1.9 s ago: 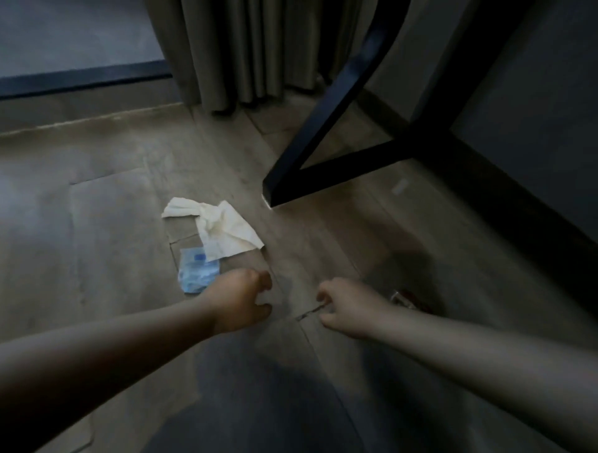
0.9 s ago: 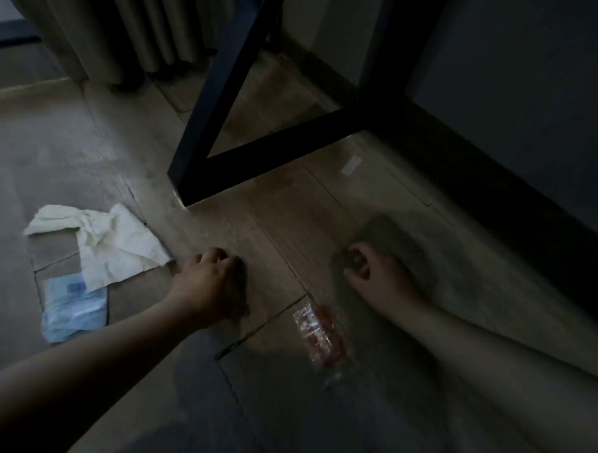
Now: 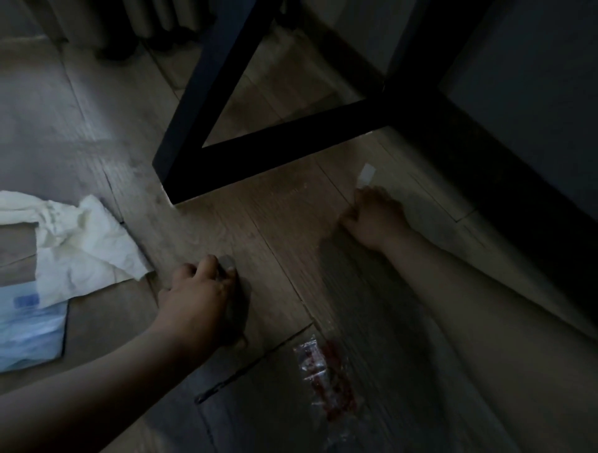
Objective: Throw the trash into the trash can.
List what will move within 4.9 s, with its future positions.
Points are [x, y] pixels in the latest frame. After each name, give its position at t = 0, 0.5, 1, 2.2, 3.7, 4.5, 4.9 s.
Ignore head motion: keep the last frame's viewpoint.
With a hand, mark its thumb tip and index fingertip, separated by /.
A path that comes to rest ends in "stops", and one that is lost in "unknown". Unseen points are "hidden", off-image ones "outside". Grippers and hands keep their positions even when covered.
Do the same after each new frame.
crumpled white tissue: [82, 248] [82, 248] [82, 248] [82, 248] [47, 279] [67, 291] [65, 294]
light blue packet: [30, 326] [30, 326] [30, 326] [30, 326] [30, 326] [28, 359] [27, 360]
clear and red plastic wrapper: [325, 381] [325, 381] outside [246, 401] outside stops
small translucent strip: [365, 177] [346, 305] [311, 380] hidden hidden hidden hidden
left hand: [242, 318]/[240, 273] [231, 342]/[232, 282] outside/[173, 435] outside/[92, 389] [6, 325]/outside [36, 322]/[2, 298] [31, 328]/[2, 298]
right hand: [340, 213]/[355, 192] [321, 366]/[333, 308] outside/[326, 364] [241, 391]/[254, 373] [51, 339]/[60, 312] [76, 267]/[68, 231] [79, 246]/[76, 245]

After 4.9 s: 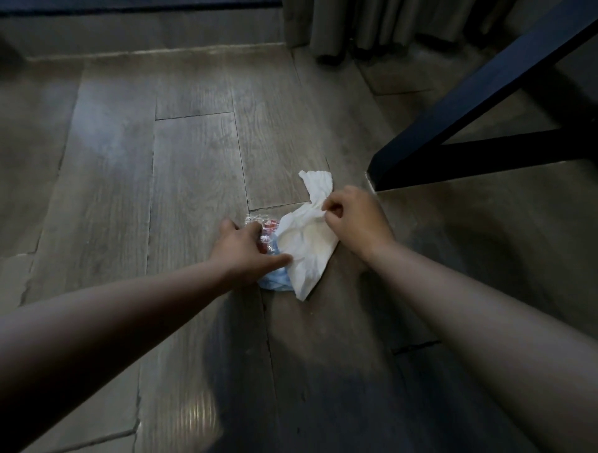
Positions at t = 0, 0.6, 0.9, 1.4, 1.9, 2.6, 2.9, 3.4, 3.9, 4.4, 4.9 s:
crumpled white tissue: [306, 239] [307, 250] [284, 244] [297, 240] [322, 252] [438, 116] [388, 171] hidden hidden hidden hidden
light blue packet: [276, 277] [271, 279] [259, 288] [274, 300] [293, 314] [422, 284] [360, 341] hidden hidden hidden hidden
left hand: [292, 256]/[263, 230] [281, 246]/[259, 233] [302, 255]/[264, 228] [311, 270]/[263, 221] [320, 290]/[302, 255] [452, 200]/[414, 130] [391, 241]/[361, 188] unknown
right hand: [329, 207]/[324, 206] [343, 256]/[337, 239] [318, 260]/[299, 261] [370, 261]/[359, 253] [397, 269]/[388, 257] [494, 247]/[511, 203] [493, 299]/[499, 258] unknown

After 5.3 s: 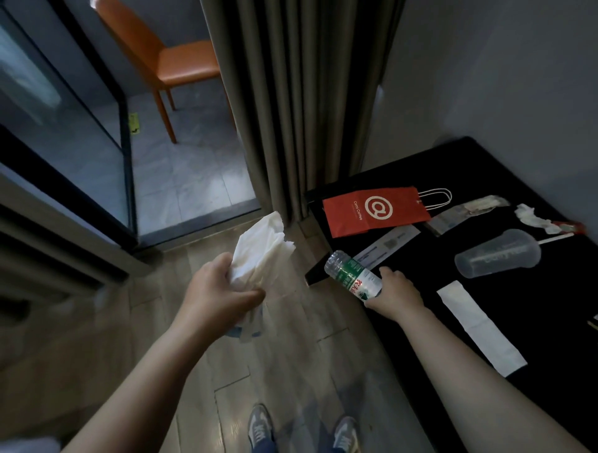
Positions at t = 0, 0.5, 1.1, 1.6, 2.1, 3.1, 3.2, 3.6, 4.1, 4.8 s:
crumpled white tissue: [261, 256] [272, 259] [330, 241] [512, 172] hidden hidden hidden hidden hidden hidden
light blue packet: [236, 332] [250, 338] [300, 318] [406, 246] hidden hidden hidden hidden hidden hidden
green-label water bottle: [358, 278] [362, 279] [454, 255] outside hidden hidden hidden hidden hidden hidden
left hand: [263, 291]/[242, 276] [275, 293]/[255, 277] [332, 276]/[318, 256] [487, 215]/[466, 187] unknown
right hand: [366, 303]/[381, 281] [371, 309]/[383, 289] [451, 281]/[465, 263] outside unknown

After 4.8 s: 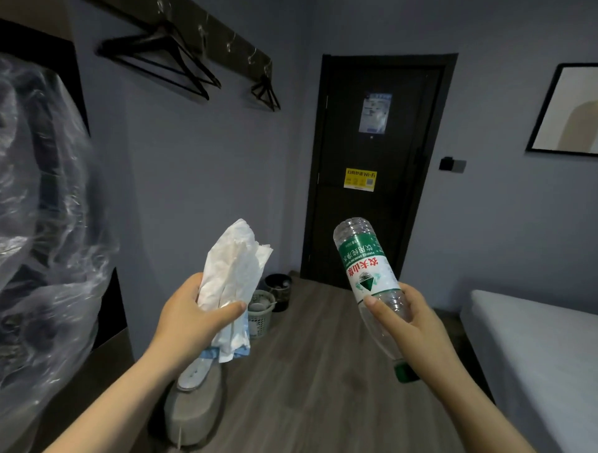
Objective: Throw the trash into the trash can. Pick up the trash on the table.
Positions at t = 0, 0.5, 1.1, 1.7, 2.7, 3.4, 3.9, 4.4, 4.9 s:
crumpled white tissue: [234, 273] [260, 235] [256, 225] [255, 223] [256, 269] [259, 293] stops
light blue packet: [227, 352] [252, 286] [251, 263] [251, 254] [255, 293] [255, 313] [246, 305] stops
green-label water bottle: [372, 282] [337, 237] [309, 227] [294, 223] [286, 257] [285, 281] [279, 273] [274, 275] [274, 275]
left hand: [243, 304]/[227, 291] [268, 245]/[259, 237] [263, 229]/[256, 223] [259, 223]/[254, 220] [261, 263]/[252, 266] [262, 284]/[252, 290] [260, 282]/[255, 283] [261, 261]/[258, 262] [266, 203]/[262, 199]
right hand: [372, 302]/[382, 284] [334, 237]/[341, 233] [306, 223]/[312, 222] [291, 217]/[294, 219] [283, 248]/[287, 252] [281, 274]/[286, 276] [274, 267]/[282, 270] [275, 258]/[276, 258] [276, 201]/[274, 197]

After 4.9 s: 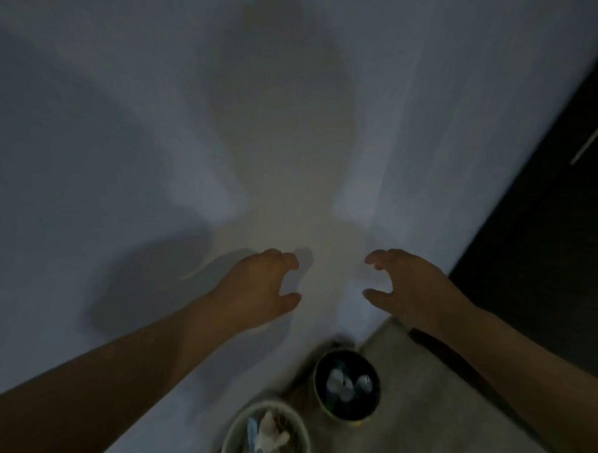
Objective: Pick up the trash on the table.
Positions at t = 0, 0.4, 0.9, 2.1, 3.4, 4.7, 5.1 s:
left hand: [302, 293]/[301, 256] [130, 94]/outside unknown
right hand: [358, 287]/[360, 253] [314, 49]/outside unknown

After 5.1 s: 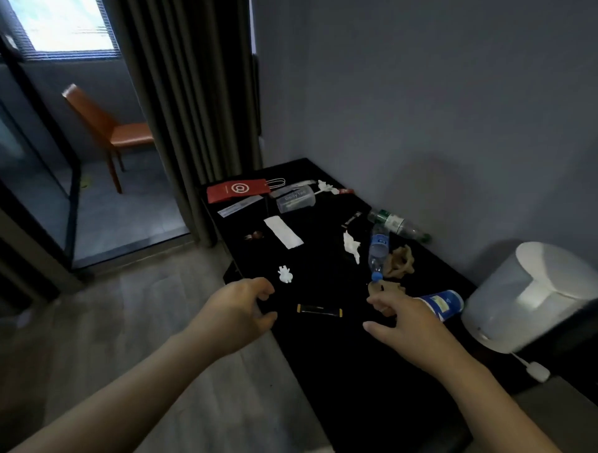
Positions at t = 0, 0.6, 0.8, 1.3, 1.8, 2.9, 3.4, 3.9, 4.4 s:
black sachet with orange ends: [320, 310] [320, 310] [324, 309] [328, 321] [313, 300] hidden [272, 249] [261, 235] [264, 238]
white bunny-shaped piece: [285, 275] [285, 275] [285, 275] [285, 275] [285, 275] [286, 275] [266, 248] [253, 234] [254, 236]
left hand: [277, 311]/[276, 287] [310, 295]/[311, 284] [314, 298]/[314, 289] [314, 313]/[317, 300] [302, 297]/[298, 294] [289, 279]/[292, 259] [266, 248]/[269, 243] [257, 233]/[256, 224] [256, 238]/[257, 229]
right hand: [364, 322]/[362, 295] [360, 298]/[365, 285] [360, 302]/[368, 291] [344, 319]/[357, 317] [355, 310]/[366, 305] [332, 279]/[343, 276] [317, 260]/[327, 256] [301, 246]/[310, 242] [292, 243]/[303, 241]

